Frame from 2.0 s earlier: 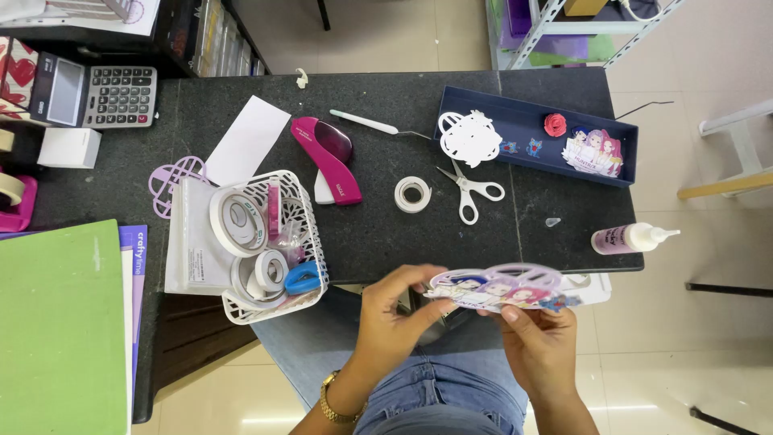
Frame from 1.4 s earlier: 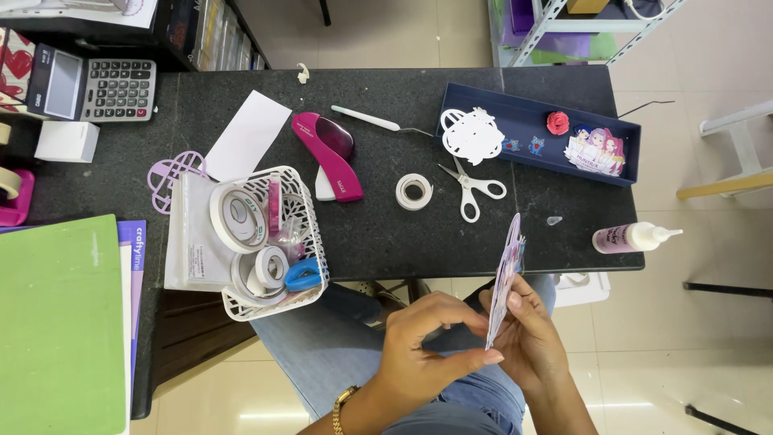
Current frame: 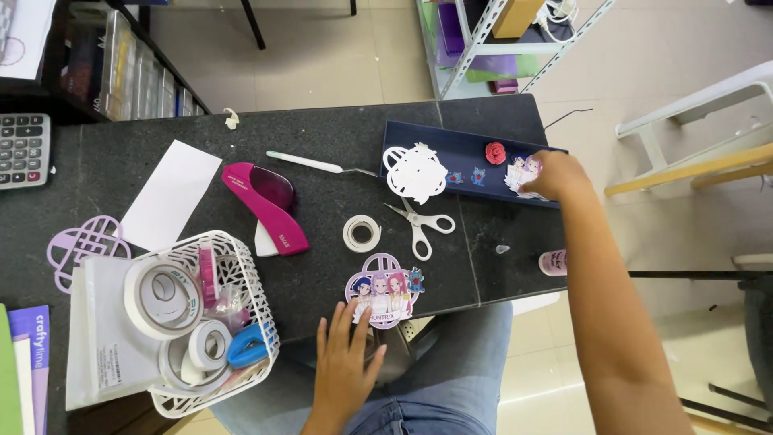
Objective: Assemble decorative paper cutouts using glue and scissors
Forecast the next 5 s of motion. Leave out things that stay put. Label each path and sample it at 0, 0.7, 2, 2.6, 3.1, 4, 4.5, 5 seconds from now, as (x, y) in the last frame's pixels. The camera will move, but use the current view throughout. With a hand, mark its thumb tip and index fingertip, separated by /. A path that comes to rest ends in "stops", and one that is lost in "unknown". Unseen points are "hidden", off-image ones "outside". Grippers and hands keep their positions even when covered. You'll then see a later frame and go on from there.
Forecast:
three-girl printed cutout with white back: hidden (542, 162) (436, 351) (455, 369) (464, 387) (469, 414) (464, 405) (460, 368)
left hand: (383, 347)/(369, 310) (369, 352)/(360, 322) (411, 357)/(409, 380) (424, 376)/(423, 387) (429, 398)/(429, 397) (434, 422)/(429, 422) (429, 417)/(427, 417) (427, 423)/(419, 366)
right hand: (519, 193)/(534, 158) (541, 179)/(544, 156) (456, 346)/(452, 323) (473, 350)/(469, 344) (467, 377)/(467, 356) (485, 408)/(480, 399) (475, 409)/(468, 374) (478, 374)/(480, 351)

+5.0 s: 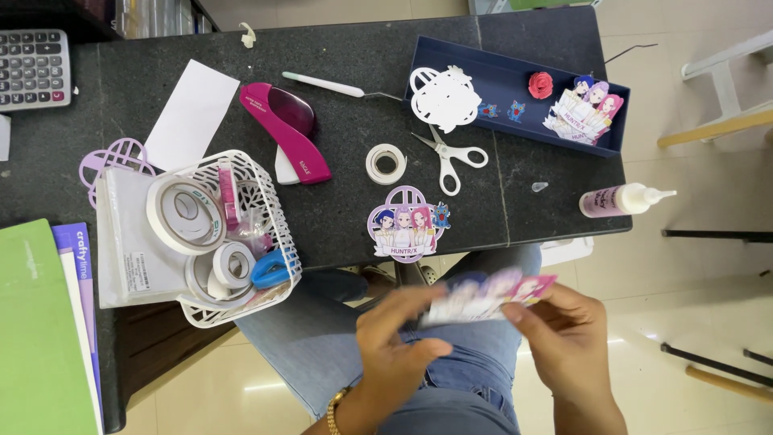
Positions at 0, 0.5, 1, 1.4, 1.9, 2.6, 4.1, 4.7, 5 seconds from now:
purple layered character cutout: (406, 225) (401, 227) (373, 232) stops
three-girl printed cutout with white back: (487, 298) (494, 249) (474, 234) (456, 233) stops
small white tape roll: (385, 164) (385, 164) (385, 164) (390, 171) (374, 265) (408, 357) (427, 334) (439, 308) (434, 305)
small white scissors: (447, 156) (447, 156) (447, 156) (447, 156) (461, 168) (487, 344) (478, 171) (473, 167) (473, 167)
left hand: (449, 347)/(442, 294) (411, 290)/(403, 248) (395, 256)/(372, 217) (404, 193)/(399, 156) (397, 276)/(384, 236) (426, 372)/(438, 321) (435, 334)/(440, 283) (459, 331)/(446, 258) (455, 331)/(436, 256)
right hand: (505, 309)/(508, 286) (514, 263)/(507, 259) (459, 253)/(458, 253) (457, 205)/(466, 187) (480, 185)/(487, 172) (499, 385)/(515, 357) (483, 204)/(508, 175) (460, 282)/(447, 270) (453, 292)/(451, 290)

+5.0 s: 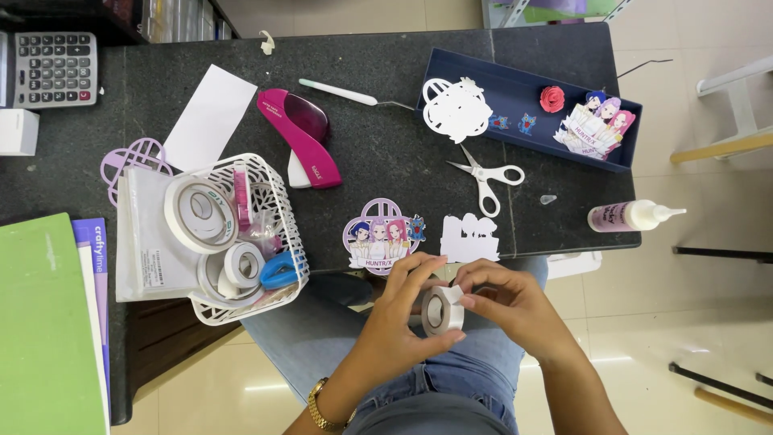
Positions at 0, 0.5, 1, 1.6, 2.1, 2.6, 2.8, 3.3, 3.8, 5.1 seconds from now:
small white tape roll: (442, 311) (448, 325) hidden hidden hidden (447, 318) (449, 316) (430, 308) (431, 311) (443, 337)
small white scissors: (484, 178) (484, 178) (484, 178) (484, 178) (484, 178) (484, 178) (484, 178) (481, 179) (506, 240) (507, 319)
left hand: (462, 338)/(446, 262) (449, 337)/(461, 282) (443, 322)/(458, 273) (445, 322)/(458, 274) (448, 324)/(459, 275) (451, 324)/(459, 276) (467, 336)/(458, 274) (438, 310)/(437, 284) (447, 330)/(437, 292) (457, 360)/(462, 324)
right hand: (461, 299)/(459, 297) (494, 245)/(494, 243) (460, 246)/(460, 247) (457, 249)/(461, 248) (448, 246)/(465, 233) (459, 239)/(464, 234) (476, 213)/(486, 214) (498, 196)/(503, 181) (513, 260)/(524, 256) (526, 332)/(540, 327)

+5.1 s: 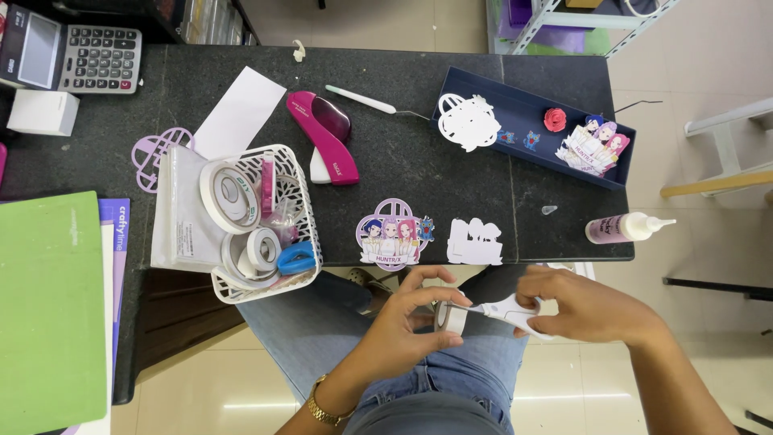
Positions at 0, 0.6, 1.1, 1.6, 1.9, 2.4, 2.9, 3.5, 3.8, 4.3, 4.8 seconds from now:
three-girl printed cutout with white back: (475, 242) (475, 242) (475, 242) (475, 242) (475, 242) (475, 242) (475, 242) (475, 242) (475, 242) (472, 247) (464, 259)
small white tape roll: (451, 319) (422, 335) (462, 342) (423, 207) (400, 172) stops
small white scissors: (508, 312) (511, 237) (461, 169) stops
left hand: (463, 341)/(469, 307) (420, 366)/(409, 268) (449, 373)/(448, 253) (435, 220)/(421, 168) (448, 205)/(445, 181) (470, 296)/(490, 276) (471, 294)/(490, 272) (467, 296)/(484, 277) (480, 309)/(489, 280) (481, 267)/(482, 277) (490, 272)/(486, 269)
right hand: (526, 325)/(539, 320) (527, 260)/(537, 226) (467, 240)/(457, 232) (559, 254)/(561, 251) (499, 255)/(501, 248) (499, 250)/(494, 250) (492, 254)/(495, 250) (495, 236)/(505, 231) (504, 264)/(516, 271) (500, 266)/(517, 272) (489, 267)/(493, 263)

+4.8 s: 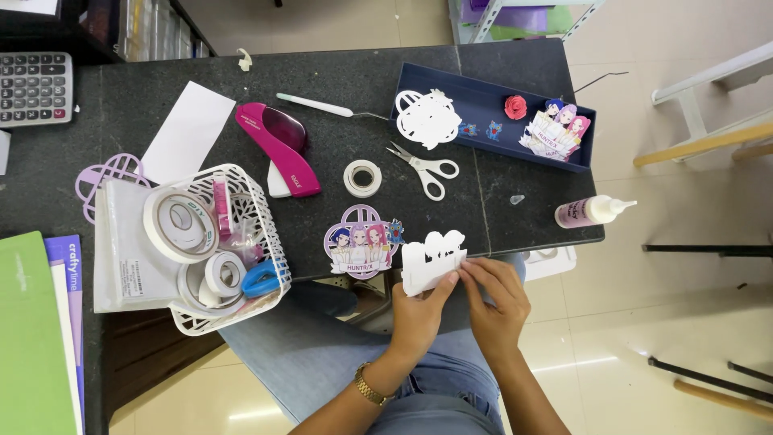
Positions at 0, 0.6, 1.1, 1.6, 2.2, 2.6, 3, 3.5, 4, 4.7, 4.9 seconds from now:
three-girl printed cutout with white back: (432, 262) (439, 271) (439, 272) (438, 277) (433, 283) (431, 286) (436, 291) (440, 301) stops
left hand: (462, 271)/(458, 268) (459, 280)/(457, 267) (456, 281)/(456, 266) (459, 286)/(459, 270) (456, 291)/(455, 277) (453, 292)/(450, 278) (455, 294)/(453, 290) (455, 294)/(463, 282) stops
right hand: (458, 268)/(462, 264) (469, 271)/(463, 265) (467, 273)/(463, 267) (469, 280)/(468, 274) (468, 286)/(465, 281) stops

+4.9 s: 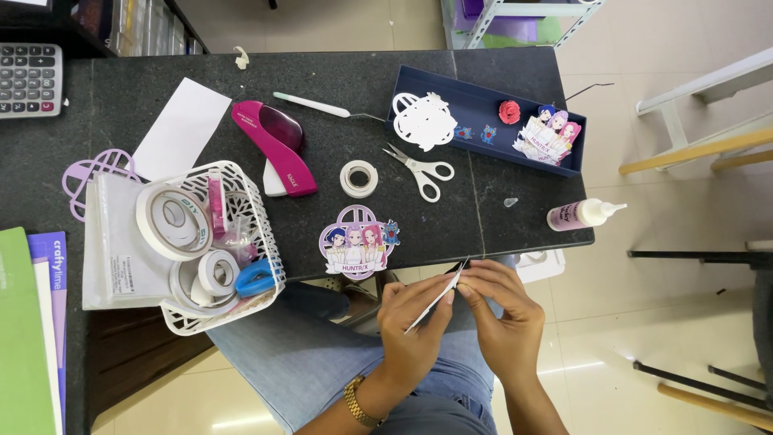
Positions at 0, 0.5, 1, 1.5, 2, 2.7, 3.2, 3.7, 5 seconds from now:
three-girl printed cutout with white back: (437, 298) (442, 299) (440, 299) (439, 299) (445, 298) (431, 279) (447, 295) (435, 279) (418, 261)
left hand: (452, 291)/(458, 281) (452, 293)/(459, 281) (450, 293)/(458, 281) (450, 290)/(459, 280) (451, 294)/(457, 278) (443, 286)/(436, 273) (452, 293)/(458, 274) (446, 284)/(446, 270) (428, 278)/(434, 267)
right hand: (462, 286)/(458, 280) (461, 286)/(458, 281) (463, 285)/(456, 277) (461, 283)/(457, 275) (462, 284)/(455, 278) (463, 281)/(461, 280) (463, 280)/(461, 277) (471, 276)/(470, 278) (449, 310)/(451, 318)

